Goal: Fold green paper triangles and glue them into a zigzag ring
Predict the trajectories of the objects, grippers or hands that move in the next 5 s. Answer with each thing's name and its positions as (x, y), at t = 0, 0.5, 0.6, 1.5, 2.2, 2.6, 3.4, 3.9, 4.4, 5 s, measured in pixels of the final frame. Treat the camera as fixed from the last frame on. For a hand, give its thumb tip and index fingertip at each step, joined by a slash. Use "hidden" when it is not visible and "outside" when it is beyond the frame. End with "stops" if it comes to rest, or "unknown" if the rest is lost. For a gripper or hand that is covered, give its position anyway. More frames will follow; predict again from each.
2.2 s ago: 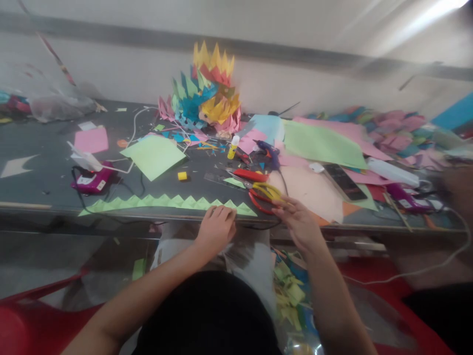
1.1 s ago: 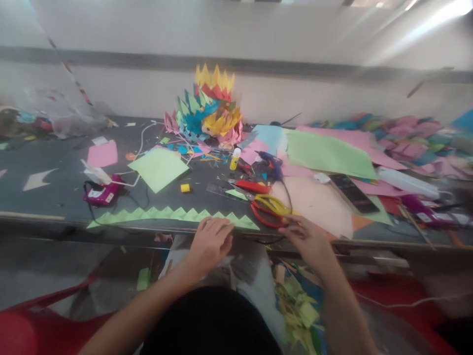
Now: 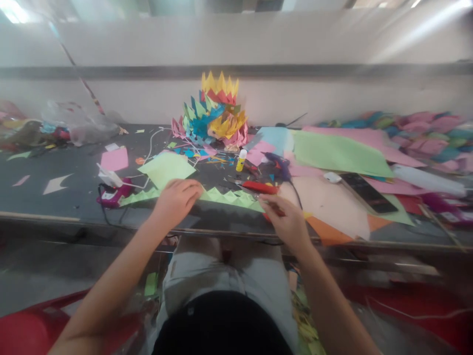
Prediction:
green zigzag paper strip: (201, 195) (187, 149) (181, 145) (139, 223) (143, 223) (143, 226) (169, 236) (158, 221) (169, 190) (173, 192)
left hand: (199, 193)/(203, 193) (172, 147)/(185, 139) unknown
right hand: (264, 203)/(259, 197) (239, 187)/(237, 177) (230, 186)/(228, 177) (225, 214)/(215, 210) (246, 204)/(243, 203) (227, 210)/(219, 208) (233, 224)/(225, 222) (238, 229)/(229, 227) (219, 216)/(212, 215) (234, 207)/(230, 204)

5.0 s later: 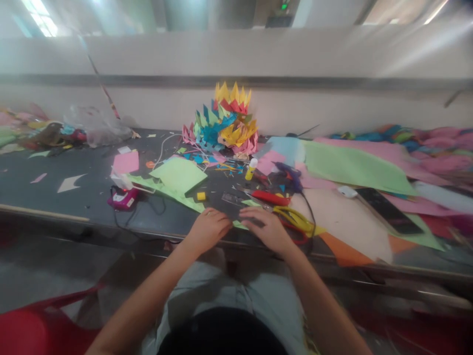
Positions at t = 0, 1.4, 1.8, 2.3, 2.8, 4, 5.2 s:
yellow glue stick: (251, 170) (256, 219) (253, 219) (276, 212) (261, 211) (272, 176) (252, 173)
left hand: (231, 225)/(230, 225) (241, 236)/(243, 230) (240, 236)/(243, 229) (241, 229)/(240, 228) (244, 218)/(241, 220) (242, 229)/(242, 229) (242, 232)/(243, 231)
right hand: (243, 218)/(240, 214) (248, 227)/(253, 228) (252, 228)/(256, 228) (271, 212)/(272, 215) (253, 217)/(256, 217) (269, 189)/(269, 168) (251, 189)/(247, 182)

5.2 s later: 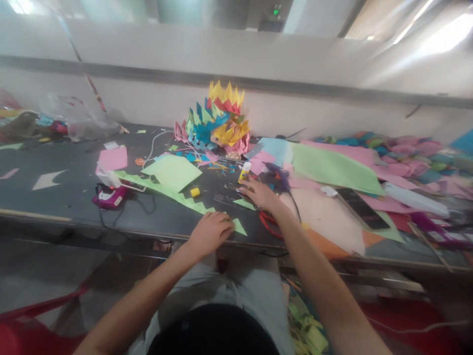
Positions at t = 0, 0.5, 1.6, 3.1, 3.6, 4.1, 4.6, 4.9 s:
green zigzag paper strip: (177, 197) (179, 198) (182, 198) (183, 199) (184, 200) (188, 201) stops
small folded green paper triangle: (245, 204) (242, 203) (249, 231) (245, 228) hidden hidden hidden hidden
left hand: (233, 230)/(234, 228) (231, 226)/(232, 224) (231, 227)/(234, 224) (233, 237)/(237, 229) (236, 244)/(241, 229) (237, 243)/(241, 226) (234, 241)/(241, 226) (232, 242)/(242, 227)
right hand: (242, 188)/(239, 181) (243, 209)/(239, 201) (258, 235)/(250, 232) (248, 232)/(242, 228) (243, 245)/(242, 228) (245, 245)/(241, 230) stops

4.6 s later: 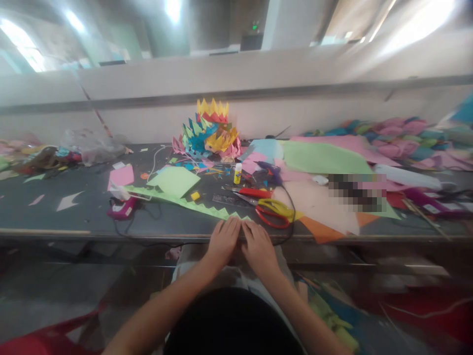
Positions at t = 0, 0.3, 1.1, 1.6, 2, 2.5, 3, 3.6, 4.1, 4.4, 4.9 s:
green zigzag paper strip: (190, 205) (190, 205) (190, 204) (190, 204) (191, 205) (189, 205) (190, 205) (186, 199) (185, 187) (187, 180) (218, 201)
left hand: (235, 235)/(240, 221) (233, 236)/(240, 221) (233, 237)/(240, 221) (233, 237)/(240, 221) (232, 236)/(240, 221) (229, 235)/(233, 218) (186, 206)/(186, 203) (181, 200)/(186, 197) (181, 186)/(189, 183) (177, 182)/(185, 177) (205, 197)/(213, 196)
right hand: (246, 239)/(240, 222) (248, 239)/(241, 222) (248, 239)/(241, 222) (247, 239)/(241, 222) (244, 239)/(240, 222) (243, 224)/(240, 219) (243, 223)/(243, 223) (241, 222)/(240, 223) (242, 220)/(242, 220) (246, 215)/(248, 204) (235, 211)/(233, 202)

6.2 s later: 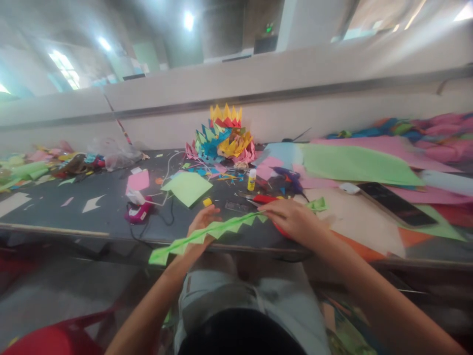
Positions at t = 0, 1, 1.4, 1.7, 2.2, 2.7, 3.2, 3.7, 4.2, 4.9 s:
green zigzag paper strip: (240, 222) (248, 226) (256, 243) (250, 243) (246, 278) (244, 304) (249, 305) (249, 314) (246, 291) (247, 278)
left hand: (220, 230)/(214, 209) (216, 225)/(213, 228) (211, 244)/(217, 226) (198, 226)/(207, 228) (198, 228)/(199, 237) (208, 243)/(212, 236) (207, 240)/(212, 233) (217, 237)/(223, 231) (229, 231)/(234, 221) (223, 223)/(226, 218)
right hand: (265, 211)/(257, 211) (299, 244)/(278, 236) (315, 241)/(300, 238) (316, 242)/(303, 240) (294, 244)/(292, 251) (280, 254)/(274, 243) (296, 225)/(283, 227) (271, 234)/(273, 231) (260, 229)/(259, 223) (264, 219)/(260, 212)

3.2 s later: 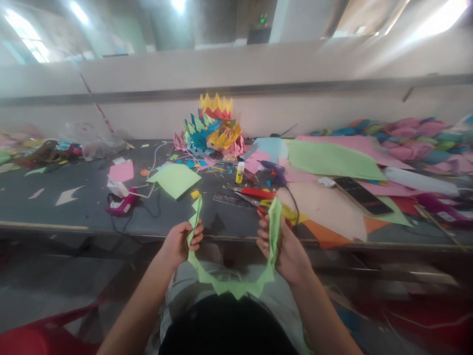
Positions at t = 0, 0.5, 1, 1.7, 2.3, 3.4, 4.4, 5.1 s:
green zigzag paper strip: (233, 288) (233, 296) (231, 275) (232, 264) stops
left hand: (195, 230)/(199, 223) (204, 227)/(210, 220) (216, 220)/(221, 211) (211, 214)/(214, 208) (212, 213)/(216, 208) (214, 211)/(212, 212) (214, 211)/(212, 212) (218, 211)/(214, 211)
right hand: (279, 214)/(267, 216) (256, 222)/(258, 220) (245, 218)/(245, 213) (250, 208)/(246, 203) (243, 207)/(233, 201) (236, 203)/(228, 202) (236, 204)/(228, 202) (230, 208)/(224, 208)

